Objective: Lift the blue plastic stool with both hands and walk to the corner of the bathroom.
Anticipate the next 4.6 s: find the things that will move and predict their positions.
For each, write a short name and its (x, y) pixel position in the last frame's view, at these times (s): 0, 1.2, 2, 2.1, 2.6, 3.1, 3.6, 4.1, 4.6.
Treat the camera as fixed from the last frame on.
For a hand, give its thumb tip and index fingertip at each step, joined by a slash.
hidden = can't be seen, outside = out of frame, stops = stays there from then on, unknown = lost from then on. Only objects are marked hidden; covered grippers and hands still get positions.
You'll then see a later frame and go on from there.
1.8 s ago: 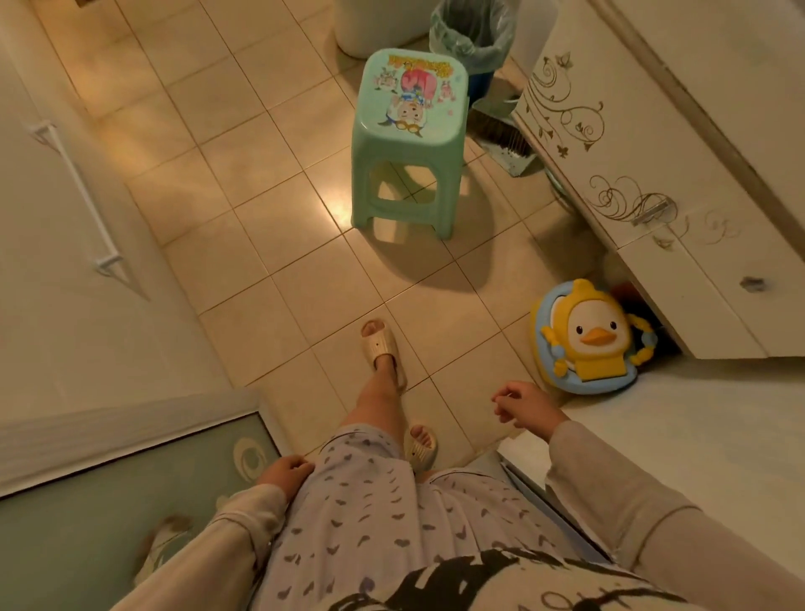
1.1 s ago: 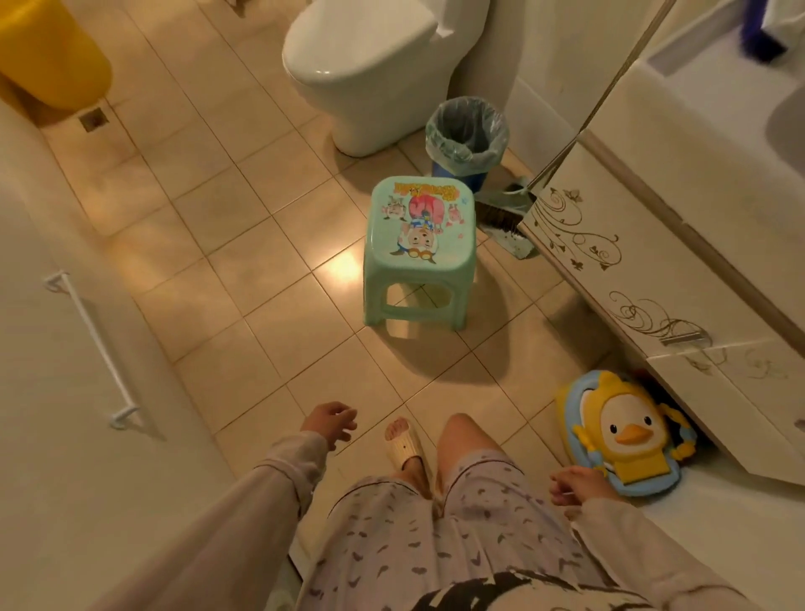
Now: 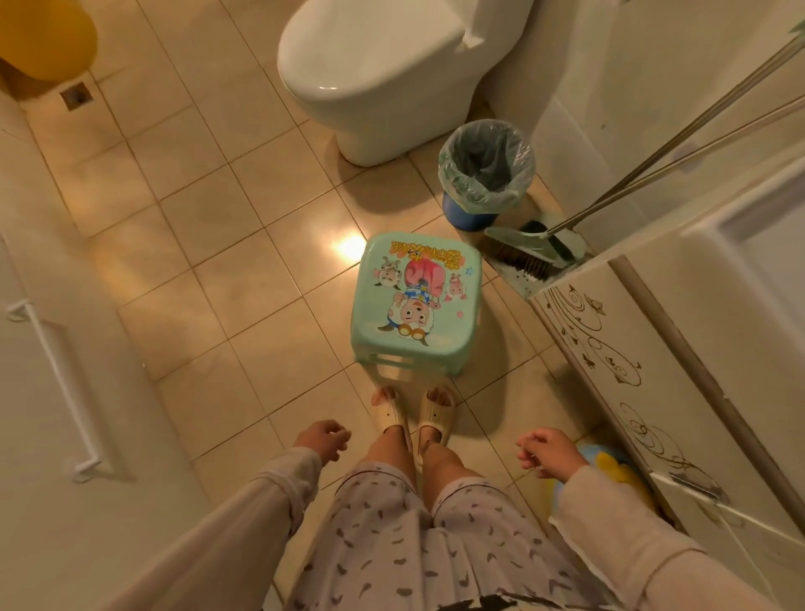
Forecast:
light blue plastic stool with cartoon print: (416, 300) (417, 293) (391, 329) (384, 339) (322, 333) (218, 335) (137, 255) (104, 182) (48, 80)
left hand: (347, 431)/(348, 436) (357, 271)/(370, 282) (322, 322)/(328, 340) (309, 335)/(315, 351) (240, 374)/(243, 379) (134, 401)/(152, 408) (37, 290)/(72, 311) (11, 205)/(33, 227) outside
right hand: (520, 441)/(517, 447) (480, 289)/(464, 301) (451, 303)/(447, 325) (448, 313)/(442, 331) (371, 281)/(385, 302) (248, 272)/(284, 290) (153, 189)/(202, 217) (142, 135)/(173, 156) (74, 23)/(118, 57)

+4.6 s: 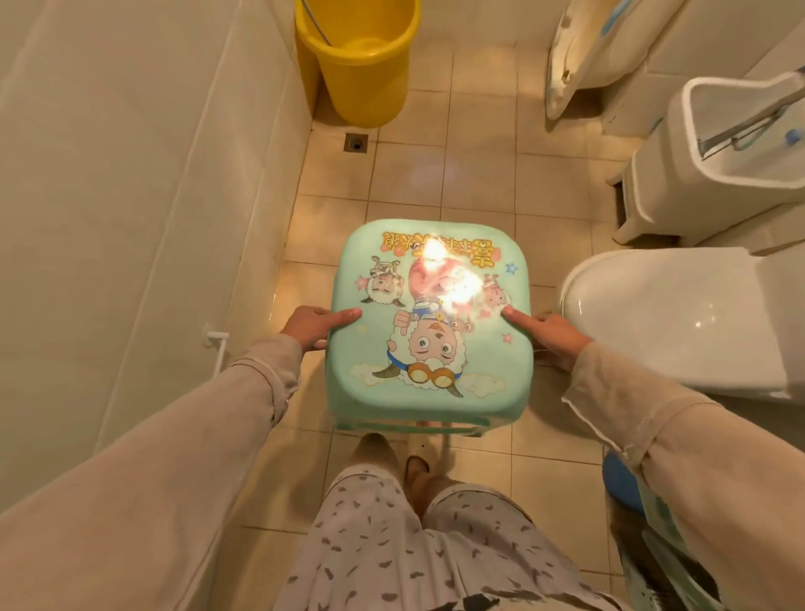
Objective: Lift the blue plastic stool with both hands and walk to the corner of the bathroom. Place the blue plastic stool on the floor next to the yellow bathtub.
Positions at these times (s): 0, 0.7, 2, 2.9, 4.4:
light blue plastic stool with cartoon print: (430, 321) (412, 158) outside outside outside
left hand: (360, 311)/(351, 322) (351, 139)/(344, 162) outside outside outside
right hand: (498, 311)/(499, 332) (469, 143)/(469, 170) outside outside outside

